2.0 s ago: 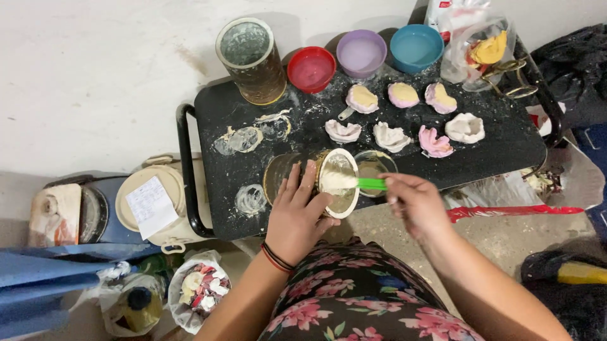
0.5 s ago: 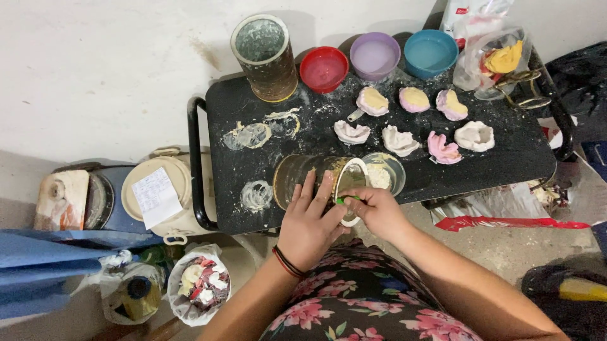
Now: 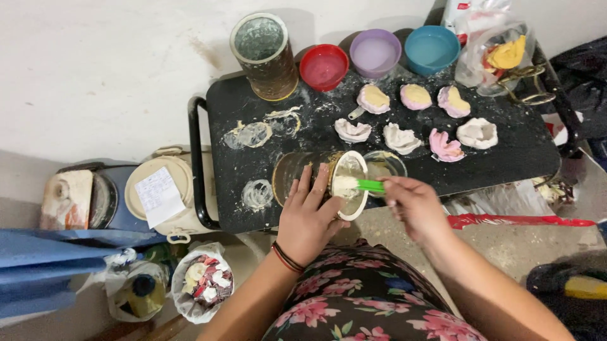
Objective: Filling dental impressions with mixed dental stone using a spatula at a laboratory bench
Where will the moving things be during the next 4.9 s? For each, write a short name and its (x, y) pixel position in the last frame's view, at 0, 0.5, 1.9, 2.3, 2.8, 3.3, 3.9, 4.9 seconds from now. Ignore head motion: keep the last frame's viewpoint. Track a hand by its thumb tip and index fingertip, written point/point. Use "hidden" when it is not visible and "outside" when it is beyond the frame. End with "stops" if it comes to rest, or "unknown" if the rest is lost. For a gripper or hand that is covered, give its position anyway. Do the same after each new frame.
brown canister with cream rim and beige powder: (322, 183) (315, 172) (320, 187) (319, 182) (316, 175) (316, 176) stops
green-handled spatula: (360, 185) (406, 173) (340, 198) (347, 189) (402, 164) (403, 168) (408, 167) (351, 185)
left hand: (349, 221)/(341, 201) (335, 207)/(319, 186) (348, 227)/(341, 208) (345, 219)/(334, 201) (340, 210)/(325, 192) (337, 212)/(324, 191) (337, 217)/(323, 197) (343, 217)/(332, 199)
right hand: (387, 184)/(380, 180) (422, 188)/(417, 181) (347, 198)/(351, 201) (364, 183)/(360, 181) (441, 162)/(433, 167) (427, 179)/(420, 167) (445, 163)/(437, 156) (376, 183)/(369, 180)

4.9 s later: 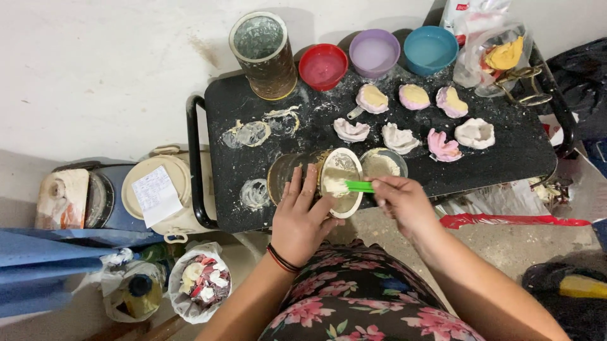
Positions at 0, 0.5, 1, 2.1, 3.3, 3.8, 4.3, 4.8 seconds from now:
brown canister with cream rim and beige powder: (317, 181) (313, 174) (315, 176) (271, 177) (209, 74) stops
green-handled spatula: (351, 186) (415, 166) (408, 168) (408, 168) (358, 193) stops
clear mixing cup: (383, 170) (383, 170) (383, 170) (383, 170) (383, 170) (338, 169) (343, 172) (343, 174)
purple bowl: (374, 53) (374, 53) (374, 53) (374, 53) (374, 53) (373, 49) (398, 89) (395, 164)
left hand: (344, 217)/(333, 199) (334, 207)/(318, 189) (337, 211)/(321, 194) (279, 206)/(256, 194) (290, 177)/(286, 160) (317, 178)/(314, 166) (317, 168)/(320, 155) (313, 189)/(316, 166)
right hand: (376, 183)/(369, 181) (442, 169)/(440, 162) (432, 171)/(430, 163) (400, 164)/(397, 163) (380, 82)/(384, 69) (370, 75)/(376, 72) (400, 124)/(413, 117) (398, 201)/(411, 195)

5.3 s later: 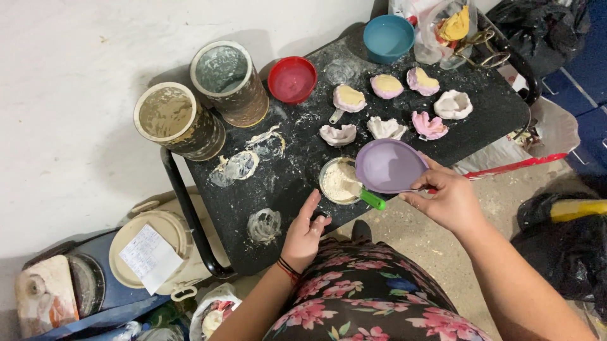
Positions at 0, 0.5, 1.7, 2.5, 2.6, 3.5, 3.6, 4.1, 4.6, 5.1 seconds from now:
green-handled spatula: (363, 194) (363, 194) (363, 194) (363, 194) (363, 194) (367, 192) (360, 198) (361, 178) (353, 172) (345, 178)
purple bowl: (390, 167) (389, 166) (360, 67) (336, 56) stops
left hand: (319, 218)/(314, 190) (323, 221)/(318, 192) (305, 219)/(303, 203) (304, 215)/(302, 203) (320, 211)/(311, 192) (350, 207)/(326, 159) (351, 206)/(327, 159) (348, 202)/(326, 161) (349, 204)/(326, 160) (349, 202)/(329, 164)
right hand: (402, 199)/(413, 189) (404, 196)/(413, 187) (366, 96)/(378, 93) (376, 99)/(368, 87) (379, 149)/(366, 131) (362, 202)/(357, 195) (352, 208)/(348, 200) (351, 188)/(351, 179) (344, 181)/(341, 175) (336, 186)/(332, 181)

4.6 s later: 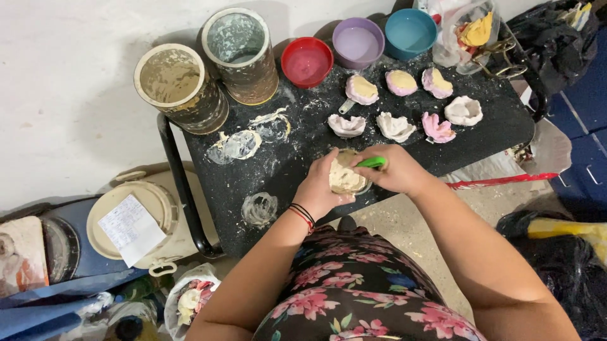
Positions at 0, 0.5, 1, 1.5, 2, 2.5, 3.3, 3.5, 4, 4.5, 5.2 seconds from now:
green-handled spatula: (360, 165) (352, 171) (357, 174) (367, 182) stops
purple bowl: (358, 43) (358, 43) (358, 43) (358, 43) (358, 43) (361, 39) (399, 149) (399, 157) (397, 160) (396, 160) (384, 67)
left hand: (355, 197)/(336, 149) (355, 195)/(338, 154) (353, 194)/(340, 158) (353, 197)/(339, 147) (332, 212)/(310, 175) (319, 224)/(297, 192) (341, 233)/(332, 195) (340, 237)/(332, 199) (338, 240)/(328, 201) (335, 237)/(325, 201) (322, 231)/(309, 197)
right hand: (353, 173)/(351, 167) (344, 177)/(340, 172) (350, 185)/(350, 179) (382, 181)/(360, 176) (379, 68)/(384, 52) (363, 65)/(367, 66) (410, 179)/(423, 172) (408, 187)/(423, 180) (406, 186)/(421, 181) (408, 186)/(423, 182) (388, 93)/(400, 95)

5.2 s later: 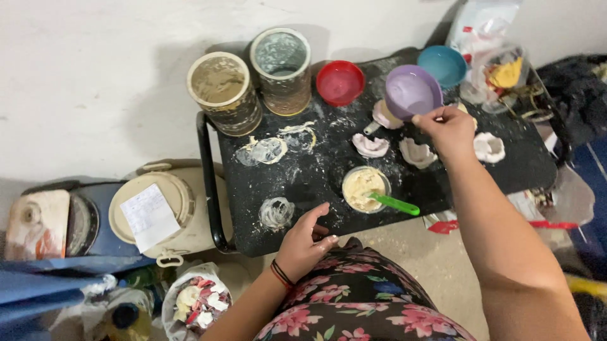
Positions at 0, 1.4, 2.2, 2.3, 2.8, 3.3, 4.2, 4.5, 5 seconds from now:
green-handled spatula: (389, 201) (395, 189) (390, 178) (393, 189) (393, 182) (392, 180) (385, 177) (377, 196) (376, 189)
purple bowl: (414, 92) (390, 75) stops
left hand: (336, 237)/(327, 204) (371, 216)/(359, 163) (370, 212)/(357, 164) (371, 214)/(357, 164) (371, 211)/(359, 167) (371, 212)/(358, 164) (372, 211)/(360, 168) stops
right hand: (414, 117)/(425, 120) (395, 194)/(390, 184) (383, 184)/(379, 180) (387, 195)/(384, 190) (385, 189)/(384, 184) (384, 184)/(383, 180) (373, 179)/(373, 175) (367, 202)/(367, 195) (360, 193)/(361, 189)

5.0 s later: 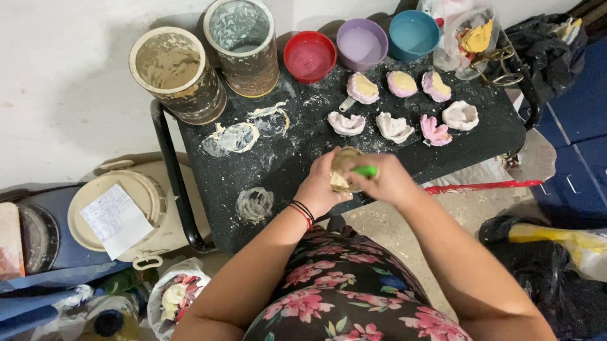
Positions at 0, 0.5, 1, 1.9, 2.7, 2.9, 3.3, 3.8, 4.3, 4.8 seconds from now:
green-handled spatula: (357, 170) (360, 163) (368, 156) (341, 155) (340, 160) (350, 179) (338, 184) (390, 190) hidden hidden
clear mixing cup: (348, 170) (349, 170) (349, 170) (346, 182) (335, 182) (323, 181) (333, 198) (363, 189) (394, 193) (389, 183)
left hand: (356, 196)/(339, 149) (354, 196)/(338, 151) (353, 198)/(336, 144) (336, 158)/(343, 153) (316, 170)/(327, 152) (302, 168)/(311, 153) (305, 180)/(323, 168) (334, 176)/(349, 160) (370, 184)/(378, 171) (360, 170)/(373, 160)
right hand: (340, 178)/(340, 172) (344, 170)/(345, 165) (360, 157)/(360, 150) (349, 142)/(358, 140) (362, 151)/(363, 153) (365, 187)/(371, 187) (348, 188)/(357, 188) (407, 196)/(415, 206) (429, 198)/(437, 208) (449, 188)/(454, 204)

